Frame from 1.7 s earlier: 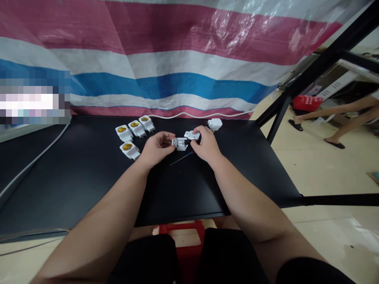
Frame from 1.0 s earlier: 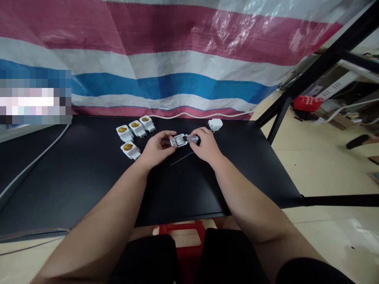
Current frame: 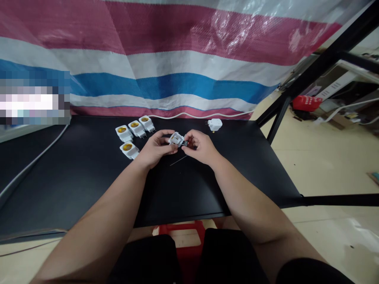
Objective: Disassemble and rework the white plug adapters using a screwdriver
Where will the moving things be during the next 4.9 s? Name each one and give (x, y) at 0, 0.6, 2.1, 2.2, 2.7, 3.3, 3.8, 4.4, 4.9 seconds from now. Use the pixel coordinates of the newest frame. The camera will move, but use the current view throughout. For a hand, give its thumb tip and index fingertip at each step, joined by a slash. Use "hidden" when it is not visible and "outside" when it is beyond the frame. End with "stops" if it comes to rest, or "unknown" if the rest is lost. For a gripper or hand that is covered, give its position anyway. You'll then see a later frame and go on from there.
left hand: (179, 147)/(175, 133) (180, 149)/(178, 132) (183, 151)/(179, 134) (183, 151)/(179, 134) (179, 146)/(175, 132) (179, 144)/(177, 135) (181, 151)/(180, 135) (183, 153)/(182, 136) (183, 154)/(183, 136)
right hand: (183, 148)/(186, 143) (183, 142)/(185, 138) (184, 141)/(182, 142) (184, 142)/(183, 143) (208, 138)/(207, 139) (197, 134)/(201, 137) (182, 146)/(182, 145) (184, 143)/(185, 145) (183, 143)/(186, 145)

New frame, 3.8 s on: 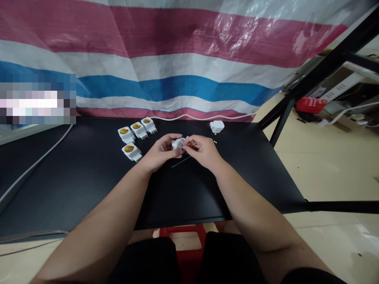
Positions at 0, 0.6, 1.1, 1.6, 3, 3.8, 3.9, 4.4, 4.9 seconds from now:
right hand: (183, 148)/(183, 146) (185, 145)/(186, 147) (184, 145)/(188, 147) (182, 143)/(190, 142) (185, 143)/(187, 140) (183, 140)/(191, 141) (184, 139)/(190, 141) (193, 145)/(193, 143) (194, 143)/(194, 138)

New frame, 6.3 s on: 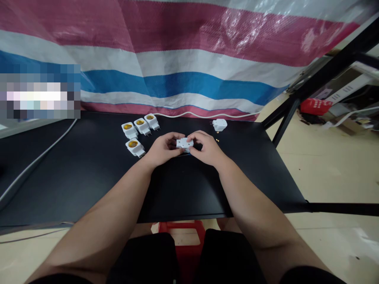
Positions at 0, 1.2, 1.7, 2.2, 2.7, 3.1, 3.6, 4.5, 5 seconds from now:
white plug adapter body: (185, 148) (185, 147) (186, 147) (186, 148) (188, 144) (189, 141) (188, 142) stops
left hand: (185, 153)/(185, 138) (186, 153)/(185, 138) (187, 154)/(185, 139) (186, 145)/(184, 140) (184, 143)/(181, 133) (181, 136)/(178, 136) (180, 137)/(177, 138) (181, 137)/(178, 139) (184, 141)/(181, 138)
right hand: (191, 148)/(187, 143) (191, 149)/(187, 145) (191, 150)/(188, 146) (189, 146)/(191, 147) (188, 143)/(188, 135) (189, 141)/(189, 134) (188, 141)/(189, 135) (189, 140)/(190, 136) (186, 151)/(186, 136)

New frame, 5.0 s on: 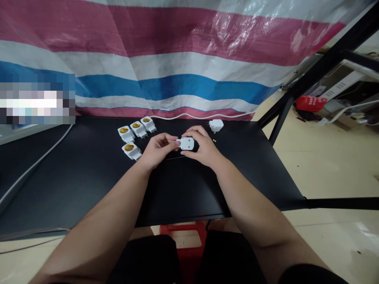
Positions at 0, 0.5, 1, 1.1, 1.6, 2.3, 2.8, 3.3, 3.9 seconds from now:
white plug adapter body: (187, 145) (220, 130) (222, 134) stops
white adapter back cover: (187, 143) (221, 127) (223, 131) stops
left hand: (180, 143)/(177, 140) (181, 142)/(178, 139) (183, 145)/(179, 141) (183, 145)/(179, 141) (182, 145)/(179, 142) (182, 146)/(179, 143) (183, 148)/(181, 144) (184, 150)/(182, 146) (174, 144)/(174, 141)
right hand: (183, 152)/(182, 138) (217, 135)/(217, 125) (221, 138)/(220, 128) (220, 138)/(220, 128) (226, 134)/(224, 132) (218, 148)/(213, 146) (218, 149)/(222, 153) (191, 157)/(188, 151) (185, 157)/(182, 159)

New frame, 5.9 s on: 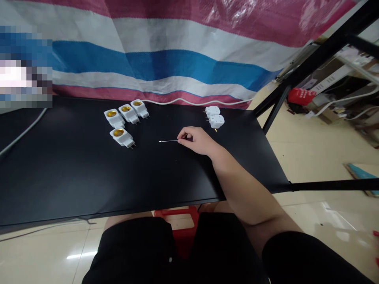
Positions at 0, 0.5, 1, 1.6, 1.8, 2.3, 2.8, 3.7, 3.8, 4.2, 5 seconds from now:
small screwdriver: (176, 140) (176, 140) (176, 140) (176, 141) (177, 139) (183, 130) (193, 130) stops
white plug adapter with brass socket: (122, 136) (122, 136) (122, 136) (130, 144) (154, 138) (164, 125) (180, 138) (184, 149) stops
right hand: (178, 141)/(179, 141) (178, 141)/(179, 141) (178, 142)/(178, 141) (178, 141)/(178, 141) (178, 140)/(180, 140) (184, 125)/(189, 118) (192, 114)/(193, 109) (194, 121)/(197, 107) (194, 121)/(198, 107) (191, 123)/(196, 109) (191, 121)/(193, 110)

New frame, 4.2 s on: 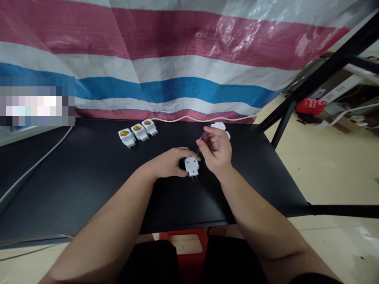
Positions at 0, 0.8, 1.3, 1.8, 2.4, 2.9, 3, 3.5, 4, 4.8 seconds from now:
right hand: (198, 143)/(202, 130) (198, 141)/(199, 131) (205, 136)/(201, 136) (209, 132)/(198, 142) (207, 138)/(204, 146) (209, 135)/(204, 142) (213, 130)/(204, 144) (212, 131)/(205, 143) (208, 134)/(198, 142) (204, 140)/(200, 142)

